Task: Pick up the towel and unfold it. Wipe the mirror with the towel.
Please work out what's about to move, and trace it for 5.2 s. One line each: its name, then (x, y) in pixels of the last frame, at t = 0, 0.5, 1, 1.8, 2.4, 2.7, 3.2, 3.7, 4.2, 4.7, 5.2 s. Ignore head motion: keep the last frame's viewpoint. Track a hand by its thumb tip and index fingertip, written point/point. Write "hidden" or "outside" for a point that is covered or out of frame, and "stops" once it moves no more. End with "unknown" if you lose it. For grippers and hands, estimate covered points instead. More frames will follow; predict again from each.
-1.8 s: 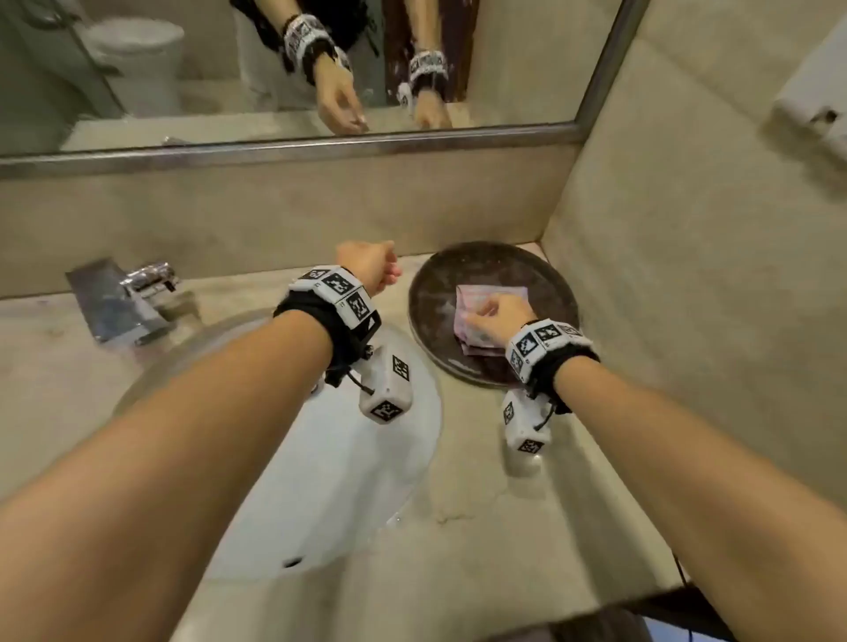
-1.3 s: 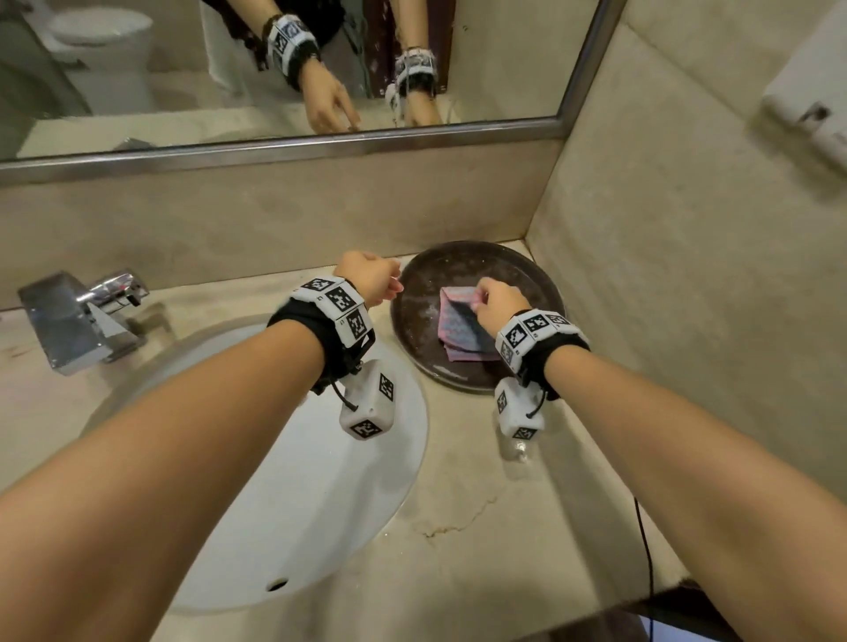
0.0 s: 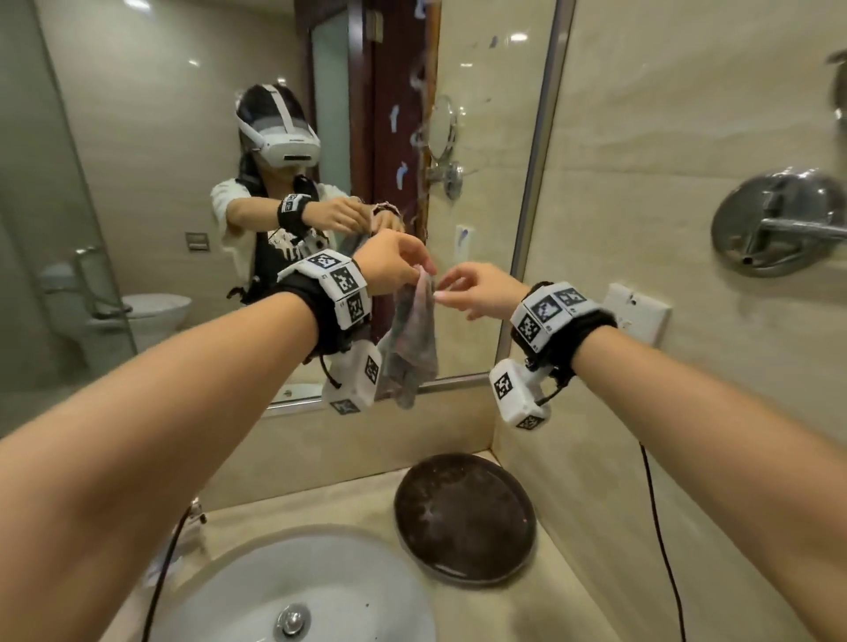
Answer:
pink and blue towel: (412, 338) (409, 346) (421, 318) (460, 190) (424, 43) outside outside (509, 33) outside (501, 90) (419, 73)
left hand: (414, 275)/(430, 276) (373, 262)/(392, 258) (365, 260)/(375, 254) (350, 140)/(345, 121) (347, 67)/(338, 20) (340, 53)/(339, 22) (345, 62)/(339, 38) (335, 101)/(338, 81) (334, 64)/(334, 43) (343, 88)/(344, 46) (358, 144)/(359, 115)
right hand: (432, 291)/(436, 294) (419, 305)/(433, 306) (421, 267)/(431, 278) (477, 115)/(471, 114) outside outside outside (496, 20)/outside (397, 2)/outside (494, 80)/(505, 35) (400, 88)/(387, 34)

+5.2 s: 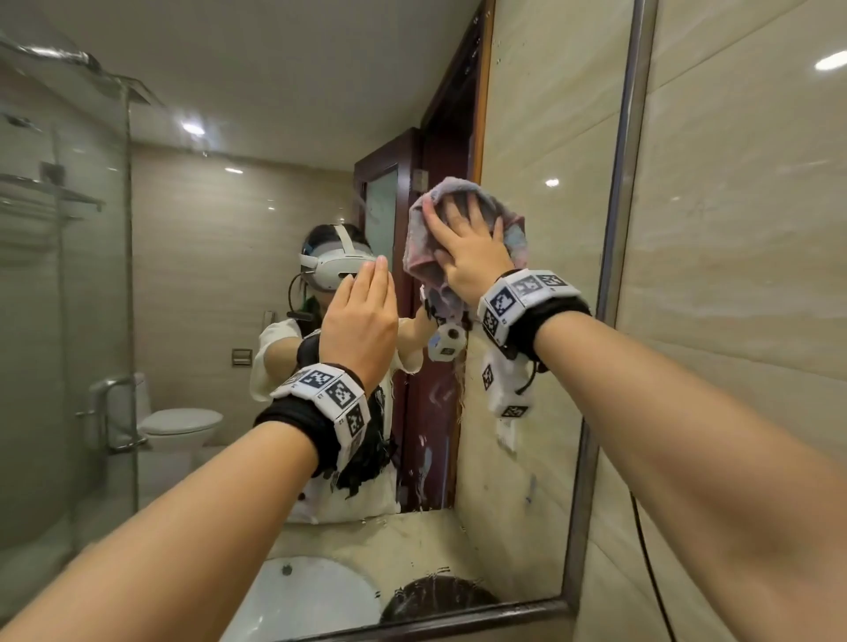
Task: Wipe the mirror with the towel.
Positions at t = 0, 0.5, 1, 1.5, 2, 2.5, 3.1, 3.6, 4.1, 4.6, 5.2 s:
pink and blue towel: (458, 236) (520, 239) (541, 271) (476, 283) (481, 278) (485, 347) (459, 329) (473, 333) (511, 370) (534, 341) (516, 418)
left hand: (381, 315)/(386, 281) (375, 308)/(385, 292) (376, 312)/(384, 293) (385, 307)/(393, 292) (389, 326)/(381, 287) (402, 328)/(387, 285) (376, 359)/(362, 314) (362, 354)/(363, 315) stops
right hand: (436, 252)/(423, 199) (510, 238)/(513, 192) (523, 252)/(526, 219) (438, 306)/(425, 253) (464, 277)/(463, 235) (458, 380)/(435, 341) (434, 351)/(418, 304) (453, 339)/(458, 288) (481, 371)/(523, 337) (508, 333)/(558, 306) (499, 418)/(544, 385)

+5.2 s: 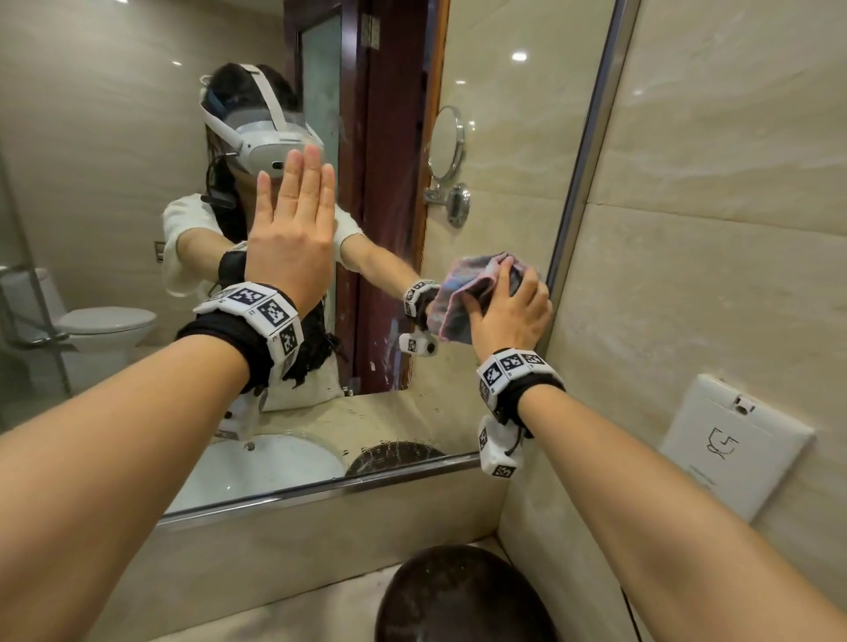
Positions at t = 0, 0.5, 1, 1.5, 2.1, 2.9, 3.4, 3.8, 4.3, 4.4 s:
pink and blue towel: (482, 291) (486, 292) (499, 278) (444, 323) (405, 390) (405, 399) (450, 325) (493, 372) (485, 328) (493, 359)
left hand: (322, 215)/(319, 164) (325, 214)/(322, 166) (346, 297)/(354, 246) (343, 353)/(346, 306) (315, 379)/(305, 330) (338, 361)/(338, 311) (364, 362)/(365, 314) (388, 374)/(387, 327) (377, 396)/(379, 350) (374, 402)/(377, 355)
right hand: (465, 291)/(511, 258) (446, 287)/(482, 246) (474, 262)/(514, 238) (391, 338)/(406, 284) (358, 411)/(350, 371) (427, 342)/(435, 337) (434, 349)/(450, 311) (488, 366)/(518, 344) (476, 339)/(497, 299) (486, 363)/(511, 331)

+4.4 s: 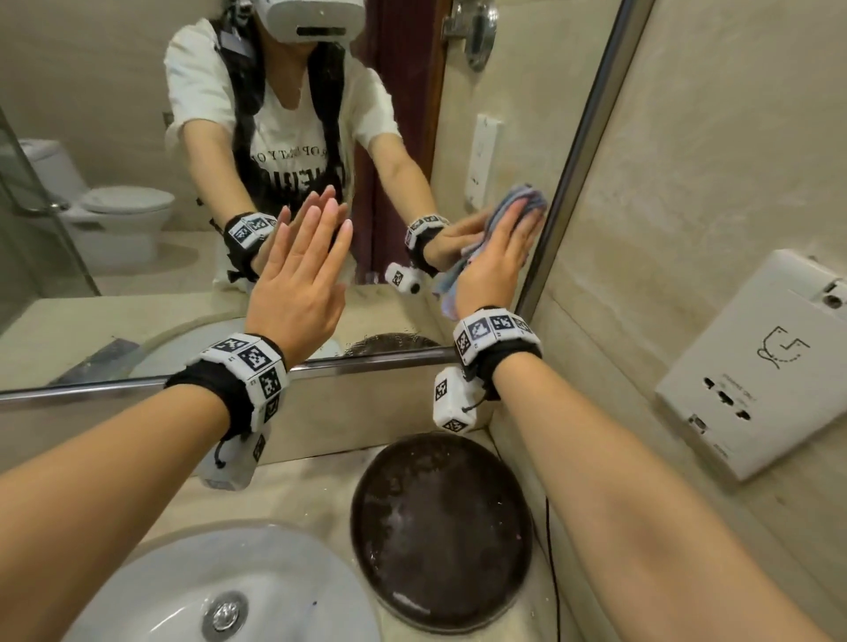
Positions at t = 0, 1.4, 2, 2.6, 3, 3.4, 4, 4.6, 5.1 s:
pink and blue towel: (495, 238) (392, 333) (484, 350) (353, 353) (293, 218) (327, 180) outside outside outside
left hand: (338, 277)/(341, 218) (276, 348)/(275, 295) (296, 356)/(303, 305) (293, 350)/(297, 297) (193, 324)/(185, 263) (177, 220)/(161, 133) outside outside outside
right hand: (486, 242)/(522, 202) (385, 363)/(357, 312) (477, 380)/(462, 358) (352, 397)/(337, 370) (297, 260)/(267, 210) (313, 213)/(277, 162) outside outside outside

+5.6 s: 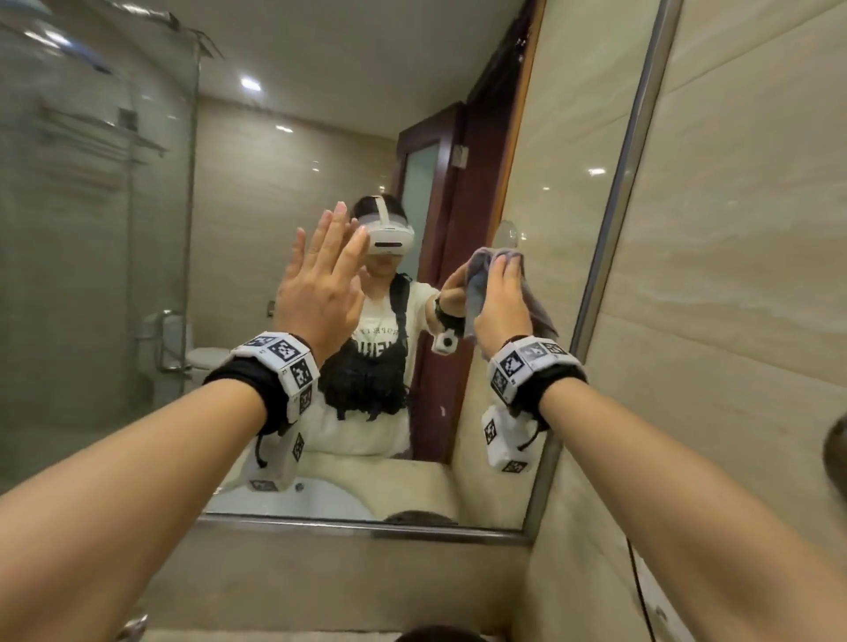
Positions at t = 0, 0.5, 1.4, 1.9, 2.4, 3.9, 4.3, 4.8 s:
pink and blue towel: (503, 289) (213, 215) (105, 84) outside outside outside (53, 137) (72, 295)
left hand: (354, 280)/(358, 230) outside outside outside outside outside outside outside
right hand: (487, 304)/(505, 258) (201, 232)/(214, 163) (78, 84)/(96, 23) outside outside outside (20, 151)/outside (56, 324)/(15, 277)

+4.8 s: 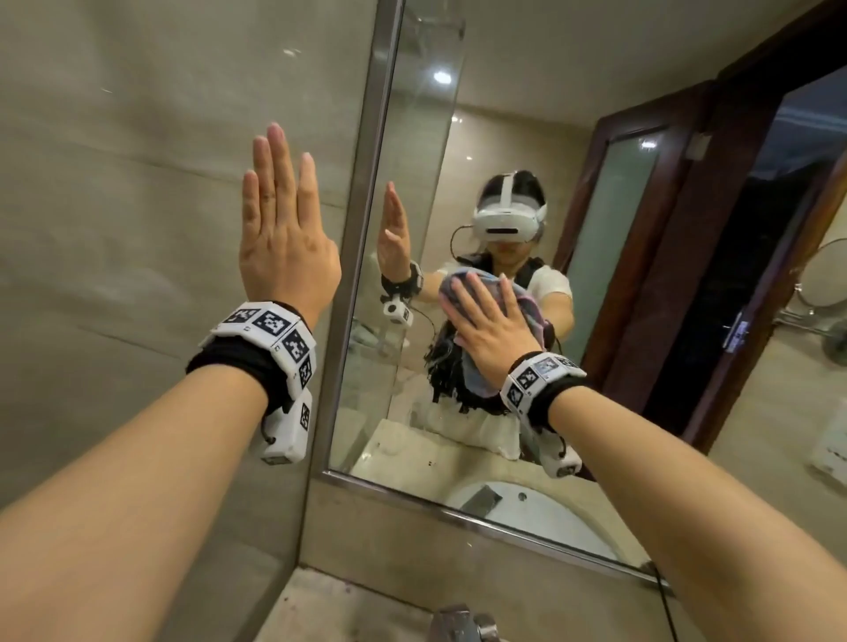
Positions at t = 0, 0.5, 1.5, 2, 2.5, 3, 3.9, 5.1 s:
pink and blue towel: (487, 318) (497, 312) (419, 445) (405, 342) (386, 401) (375, 466) (558, 456) (696, 510)
left hand: (311, 229)/(299, 142) (305, 290)/(298, 219) (298, 398)/(299, 338) (291, 407)/(295, 347) (290, 412)/(297, 352) (285, 438)/(296, 381) (413, 509)/(405, 454) (589, 526)/(583, 469)
right hand: (467, 343)/(446, 297) (474, 330)/(445, 289) (415, 486)/(383, 458) (382, 368)/(358, 330) (366, 440)/(349, 399) (363, 506)/(334, 472) (547, 476)/(519, 437) (681, 524)/(656, 490)

